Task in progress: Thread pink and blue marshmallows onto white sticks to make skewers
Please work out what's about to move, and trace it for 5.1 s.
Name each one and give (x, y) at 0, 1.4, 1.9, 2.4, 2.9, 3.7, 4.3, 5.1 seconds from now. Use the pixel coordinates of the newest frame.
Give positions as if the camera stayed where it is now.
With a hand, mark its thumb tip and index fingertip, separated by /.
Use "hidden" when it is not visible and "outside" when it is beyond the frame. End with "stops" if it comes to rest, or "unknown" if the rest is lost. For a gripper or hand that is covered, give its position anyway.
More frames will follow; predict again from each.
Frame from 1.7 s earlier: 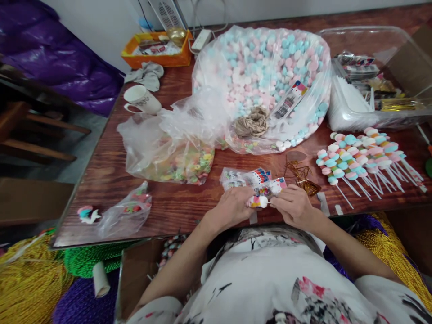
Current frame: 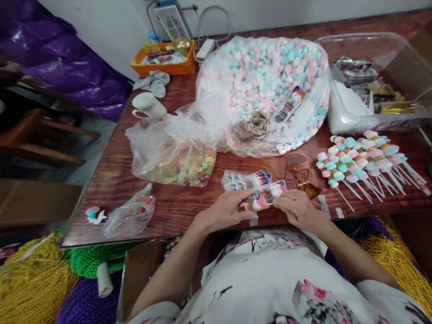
marshmallow skewer in printed wrapper: (254, 204) (263, 204) (254, 184) (244, 179) (252, 179) (249, 176) (249, 180) (258, 182)
left hand: (258, 216)/(257, 202) (264, 202)/(264, 208) (265, 203)/(269, 204) (252, 189)/(255, 187) (254, 194)/(256, 201) (256, 194)/(260, 196) (261, 201)/(260, 205) (261, 204)/(260, 211)
right hand: (281, 205)/(273, 208) (272, 211)/(266, 213) (284, 194)/(280, 202) (267, 202)/(266, 200) (265, 207)/(267, 216) (261, 206)/(265, 212) (266, 202)/(265, 197) (267, 203)/(262, 205)

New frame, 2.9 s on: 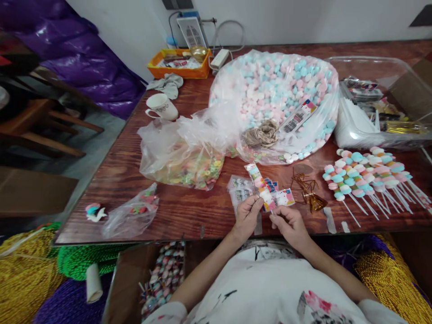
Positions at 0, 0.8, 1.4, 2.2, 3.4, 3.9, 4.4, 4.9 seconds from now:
marshmallow skewer in printed wrapper: (261, 186) (258, 183) (258, 187) (267, 189) (264, 189) (269, 190) (276, 198) (276, 203)
left hand: (263, 201)/(264, 209) (265, 202)/(268, 204) (270, 209)/(268, 213) (269, 212)/(267, 220) (270, 206)/(272, 208) (272, 208)/(271, 210) (267, 215)/(262, 223) (271, 219)/(260, 229)
right hand: (273, 216)/(275, 225) (269, 214)/(272, 221) (275, 210)/(274, 205) (275, 212)/(271, 213) (273, 219)/(264, 215) (268, 224)/(261, 222) (299, 196)/(298, 180) (287, 203)/(280, 199)

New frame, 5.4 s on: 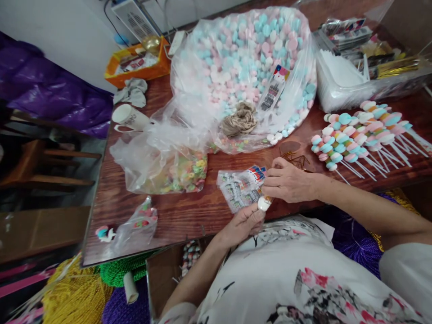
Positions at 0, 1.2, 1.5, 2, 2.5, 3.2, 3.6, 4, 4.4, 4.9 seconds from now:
marshmallow skewer in printed wrapper: (267, 198) (267, 193) (266, 187) (269, 188) (256, 183) (288, 155) (283, 143) (286, 153) (281, 158) (275, 162)
gold twist tie: hidden hidden hidden hidden hidden hidden (301, 162) (292, 168) (284, 177) (267, 178)
left hand: (264, 213)/(258, 223) (258, 206)/(258, 212) (251, 206)/(254, 211) (252, 206)/(255, 209) (249, 202)/(250, 210) (284, 176)/(286, 183) (282, 164)/(283, 172) (279, 174)/(282, 182) (275, 177)/(271, 190) (267, 180)/(268, 191)
right hand: (270, 191)/(270, 196) (269, 193)/(262, 192) (284, 182)/(280, 172) (309, 176)/(304, 174) (315, 165)/(308, 162) (299, 161)/(292, 161) (311, 162)/(308, 161) (297, 166)/(291, 167) (287, 178)/(284, 180) (275, 184)/(265, 182)

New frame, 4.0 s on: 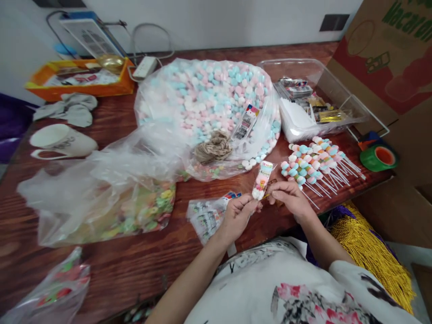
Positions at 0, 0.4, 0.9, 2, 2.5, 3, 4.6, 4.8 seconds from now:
marshmallow skewer in printed wrapper: (262, 182) (258, 186) (253, 190) (259, 201) (274, 276) (271, 273) hidden hidden
gold twist tie: (268, 195) (261, 205) (246, 207) (240, 210) (248, 255) hidden hidden hidden
left hand: (257, 202)/(260, 209) (253, 205)/(250, 219) (246, 209)/(247, 220) (243, 221)/(249, 232) (249, 268)/(246, 271) (245, 266)/(241, 267) unknown
right hand: (272, 193)/(267, 194) (265, 206)/(262, 207) (254, 212)/(244, 212) (247, 219)/(249, 225) (261, 260)/(256, 264) (251, 259)/(250, 261) (215, 264)/(214, 262) (221, 251)/(219, 252)

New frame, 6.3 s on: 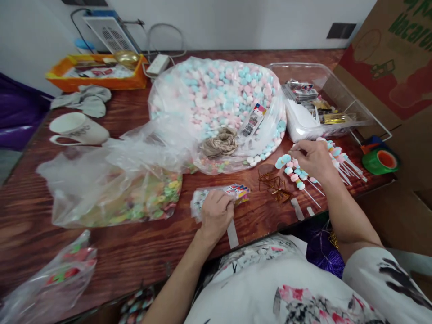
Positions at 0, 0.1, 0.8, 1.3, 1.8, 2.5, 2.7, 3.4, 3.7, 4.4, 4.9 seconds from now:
blue and white marshmallow skewer: (286, 160) (283, 159) (291, 159) (256, 180) (259, 183) (256, 192) (249, 193) (254, 199) (251, 202) (244, 213) (246, 210)
clear printed candy wrapper: (224, 195) (224, 195) (225, 198) (226, 199) (225, 199) (226, 200) (229, 203) (237, 205) (238, 208) (241, 218) (242, 216)
left hand: (233, 199)/(235, 203) (235, 200)/(236, 202) (231, 201)/(229, 203) (232, 204)/(232, 203) (230, 203)/(229, 208) (232, 204)/(229, 209) (235, 205)/(231, 211) (245, 210)/(243, 193) (251, 209)/(248, 205) (255, 218)/(250, 217) (256, 225)/(252, 219)
right hand: (291, 151)/(289, 155) (286, 149)/(285, 153) (301, 158)/(301, 158) (277, 170)/(278, 172) (279, 175)/(281, 176) (276, 186)/(275, 186) (270, 186)/(270, 188) (274, 192)/(273, 194) (269, 196)/(268, 199) (246, 209)/(246, 215) (252, 197)/(256, 202)

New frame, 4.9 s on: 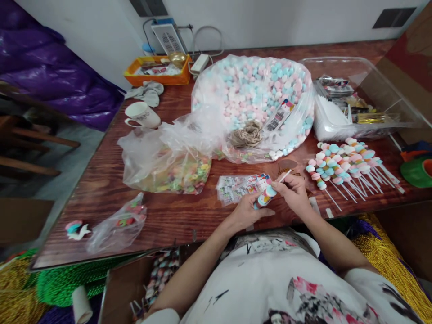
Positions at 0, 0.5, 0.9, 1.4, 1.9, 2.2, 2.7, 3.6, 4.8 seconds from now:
blue and white marshmallow skewer: (265, 196) (262, 197) (264, 198) (260, 198) (259, 199) (263, 196) (260, 200) (260, 210) (256, 216)
clear printed candy wrapper: (260, 202) (258, 202) (260, 204) (256, 203) (254, 203) (256, 201) (254, 204) (254, 214) (253, 218)
left hand: (273, 212)/(269, 206) (271, 207)/(266, 199) (275, 214)/(269, 206) (267, 207)/(262, 199) (265, 206)/(259, 197) (260, 204)/(256, 195) (262, 207)/(255, 202) (268, 227)/(259, 221) (270, 230)/(261, 224)
right hand: (273, 184)/(276, 189) (266, 187)/(273, 195) (271, 183)/(272, 188) (267, 184)/(275, 192) (271, 185)/(275, 195) (276, 182)/(280, 193) (270, 185)/(277, 196) (275, 200)/(274, 204) (261, 212)/(262, 216)

